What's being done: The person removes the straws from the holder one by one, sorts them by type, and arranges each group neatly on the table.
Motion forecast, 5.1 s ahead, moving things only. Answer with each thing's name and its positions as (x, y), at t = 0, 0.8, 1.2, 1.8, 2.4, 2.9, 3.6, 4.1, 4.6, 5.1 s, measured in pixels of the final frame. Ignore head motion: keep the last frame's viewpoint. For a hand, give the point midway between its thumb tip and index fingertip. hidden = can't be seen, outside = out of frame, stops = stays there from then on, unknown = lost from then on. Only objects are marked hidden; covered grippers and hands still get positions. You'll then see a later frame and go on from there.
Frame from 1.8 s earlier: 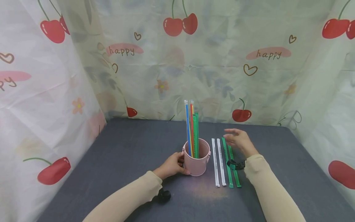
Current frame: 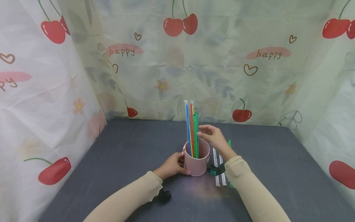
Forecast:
green wrapped straw: (197, 138) (198, 138) (198, 138) (202, 137) (205, 134) (206, 132) (210, 128) (215, 123) (222, 120) (230, 119)
right hand: (197, 130) (196, 131) (197, 131) (201, 129) (204, 126) (205, 123) (210, 119) (216, 114) (223, 110) (231, 110)

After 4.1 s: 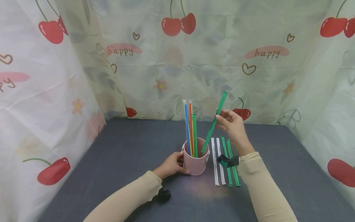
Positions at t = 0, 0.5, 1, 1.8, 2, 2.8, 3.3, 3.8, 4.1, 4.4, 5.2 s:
green wrapped straw: (214, 123) (220, 119) (228, 118) (234, 129) (235, 133) (238, 144) (241, 149) (241, 155) (240, 158) (240, 160) (239, 162)
right hand: (215, 113) (221, 110) (229, 109) (234, 118) (235, 120) (236, 130) (237, 133) (236, 138) (236, 141) (235, 144) (235, 148)

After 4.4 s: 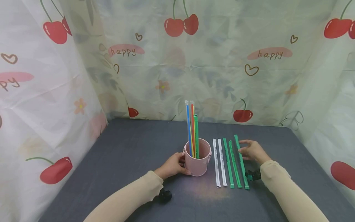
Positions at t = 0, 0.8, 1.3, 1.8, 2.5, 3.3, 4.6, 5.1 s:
right hand: (237, 146) (237, 149) (236, 149) (236, 149) (236, 149) (237, 150) (237, 146) (228, 138)

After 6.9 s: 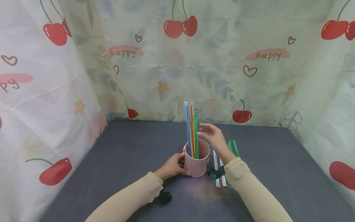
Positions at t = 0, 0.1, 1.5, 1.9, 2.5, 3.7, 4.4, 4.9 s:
green wrapped straw: (196, 141) (196, 141) (196, 141) (197, 140) (198, 140) (201, 138) (206, 133) (209, 128)
right hand: (198, 128) (197, 129) (195, 131) (196, 130) (197, 130) (200, 128) (206, 122) (210, 116)

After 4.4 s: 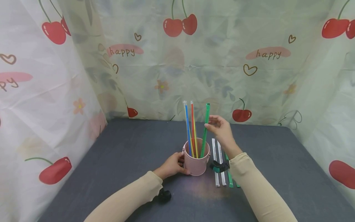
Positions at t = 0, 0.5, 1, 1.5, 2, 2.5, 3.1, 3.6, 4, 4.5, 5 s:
green wrapped straw: (205, 132) (208, 128) (212, 124) (217, 120) (225, 119) (232, 123) (236, 129) (240, 136) (243, 141) (245, 148) (248, 154)
right hand: (205, 121) (210, 116) (214, 111) (221, 108) (227, 107) (233, 108) (235, 115) (239, 120) (241, 124) (242, 129) (243, 136)

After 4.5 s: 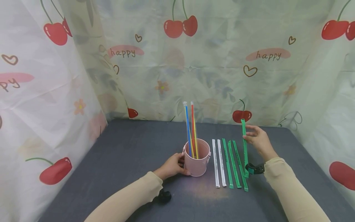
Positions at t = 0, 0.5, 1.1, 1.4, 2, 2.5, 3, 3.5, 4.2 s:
green wrapped straw: (245, 149) (248, 155) (247, 162) (247, 164) stops
right hand: (242, 130) (243, 136) (242, 143) (241, 146) (241, 148) stops

